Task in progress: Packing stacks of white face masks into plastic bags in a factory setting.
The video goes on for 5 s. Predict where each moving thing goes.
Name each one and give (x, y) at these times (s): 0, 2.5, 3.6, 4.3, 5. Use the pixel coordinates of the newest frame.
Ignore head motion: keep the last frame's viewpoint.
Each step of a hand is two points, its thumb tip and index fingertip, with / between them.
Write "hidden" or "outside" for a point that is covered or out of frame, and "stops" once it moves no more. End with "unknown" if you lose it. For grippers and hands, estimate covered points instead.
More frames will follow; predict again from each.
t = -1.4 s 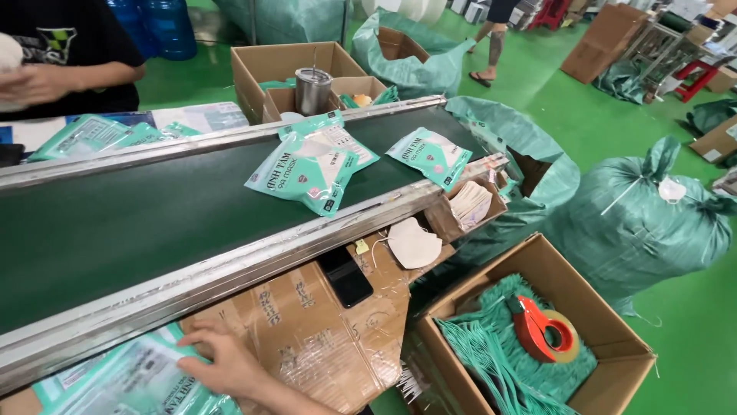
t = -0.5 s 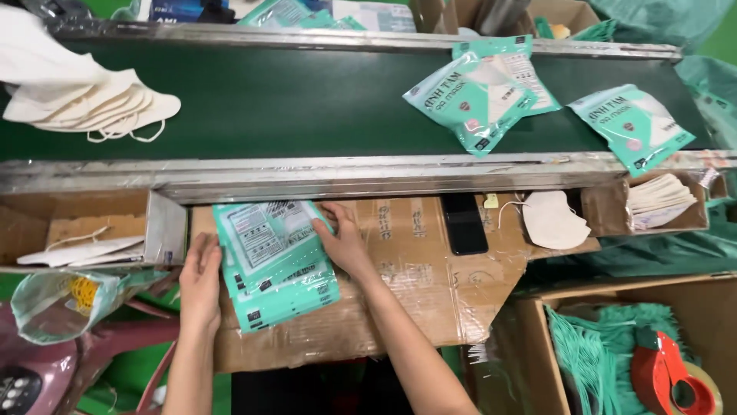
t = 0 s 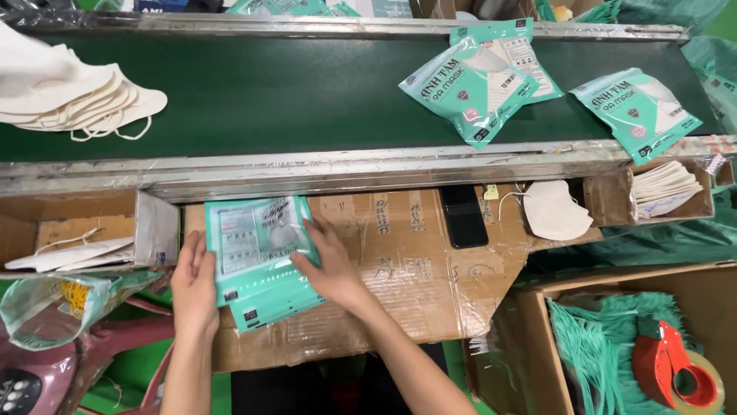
pile of empty teal plastic bags: (263, 261) (202, 283) (276, 265) (273, 278) (273, 278)
stack of white face masks: (83, 99) (83, 99) (83, 99) (83, 99) (399, 312)
left hand: (212, 254)/(198, 232) outside (237, 254)/(214, 239) (250, 237)/(194, 196) (397, 284)/(417, 265)
right hand: (294, 255)/(308, 218) (71, 285)/(42, 280) (368, 249)/(359, 241) (337, 231)/(328, 217) (424, 282)/(434, 232)

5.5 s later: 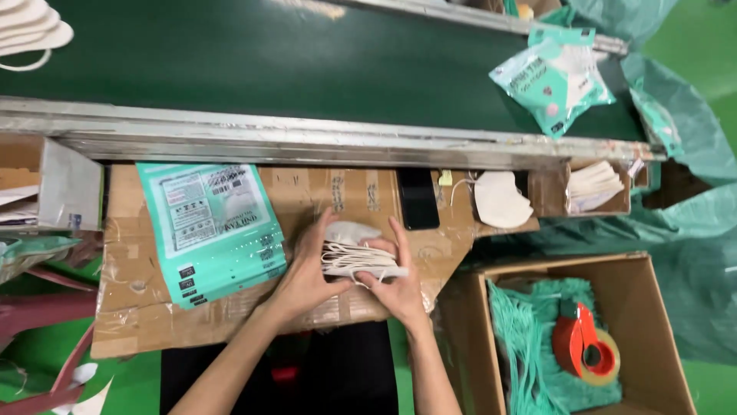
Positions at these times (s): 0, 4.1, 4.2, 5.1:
teal plastic mask bag: hidden (251, 256) (330, 246) (355, 279)
left hand: (353, 286)/(327, 208) (172, 338)/(167, 330) (215, 316)/(211, 306) (318, 266)/(316, 258)

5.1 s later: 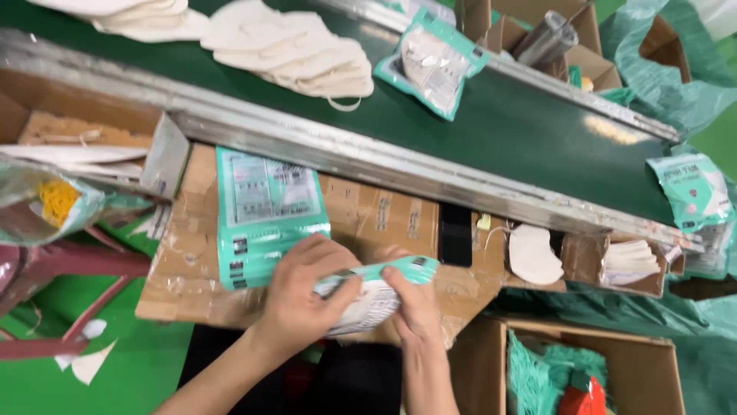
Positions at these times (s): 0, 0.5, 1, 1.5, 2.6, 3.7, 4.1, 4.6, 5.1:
stack of white face masks: (290, 52) (286, 39) (424, 282) (395, 284) (307, 288) hidden hidden hidden hidden
teal plastic mask bag: (374, 294) (644, 181) stops
teal plastic mask bag: hidden hidden hidden hidden (256, 203) (370, 294) (359, 304) (369, 330) (407, 293)
left hand: (353, 272)/(353, 265) (318, 65)/(323, 52) (398, 316)/(391, 225) (381, 299)/(379, 250) (293, 262)/(296, 253) (339, 309)/(351, 283) (289, 279)/(291, 262) (310, 288)/(311, 279) (313, 293)/(306, 254)
right hand: (388, 272)/(391, 262) (441, 204)/(456, 177) (406, 293)/(443, 249) (392, 302)/(424, 261) (325, 257)/(337, 251) (365, 306)/(375, 292) (401, 284)/(400, 274) (390, 290)/(390, 294) (417, 279)/(425, 277)

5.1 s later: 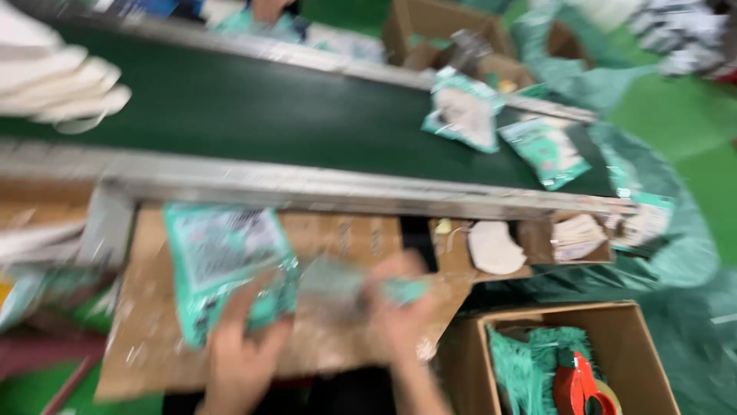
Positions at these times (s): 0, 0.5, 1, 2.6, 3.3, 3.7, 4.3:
pile of empty teal plastic bags: (228, 267) (233, 266) (234, 271) (213, 260) stops
stack of white face masks: (55, 78) (55, 78) (55, 78) hidden (311, 295) (274, 294) (275, 304)
teal plastic mask bag: (359, 288) (391, 175) stops
left hand: (282, 314)/(269, 278) (187, 254)/(170, 235) (190, 261)/(170, 238) (292, 264)/(271, 239) (314, 310)/(308, 282) (232, 298)/(238, 284) (242, 288)/(241, 277)
right hand: (380, 281)/(387, 278) (279, 255)/(286, 227) (271, 239)/(278, 221) unknown

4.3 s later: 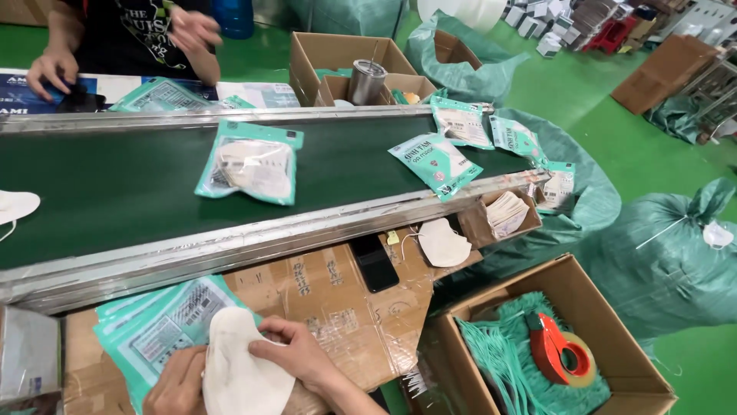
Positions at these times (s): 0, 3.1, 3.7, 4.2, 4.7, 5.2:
pile of empty teal plastic bags: (155, 334) (155, 334) (155, 334) (180, 354) stops
teal plastic mask bag: (179, 332) hidden (350, 166) (400, 154) stops

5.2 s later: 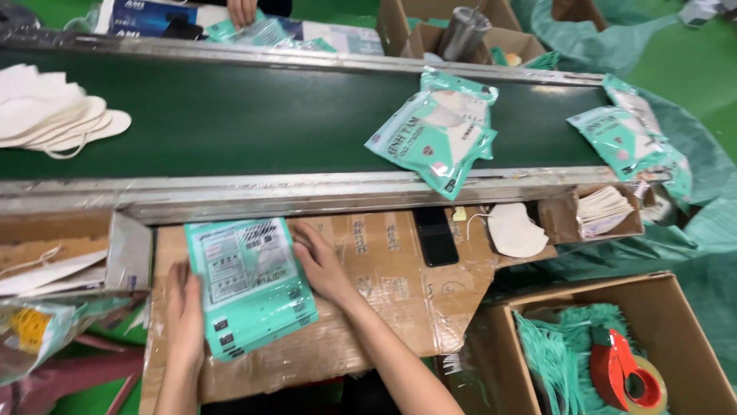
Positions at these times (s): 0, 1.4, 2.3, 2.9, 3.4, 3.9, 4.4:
pile of empty teal plastic bags: (250, 285) (244, 287) (236, 279) stops
stack of white face masks: (58, 113) (58, 113) (320, 180) (398, 286) (392, 284) (396, 275) (295, 304)
left hand: (193, 279)/(178, 264) (187, 305)/(164, 276) (333, 207)/(342, 193) (390, 322)/(358, 247) (385, 307)/(367, 257) (252, 319)/(263, 291) (256, 297)/(256, 290)
right hand: (297, 245)/(298, 222) (345, 270)/(328, 257) (387, 266)/(405, 230) (392, 307)/(417, 256) (397, 307)/(416, 266) (412, 282)/(417, 265) (299, 286)/(303, 274)

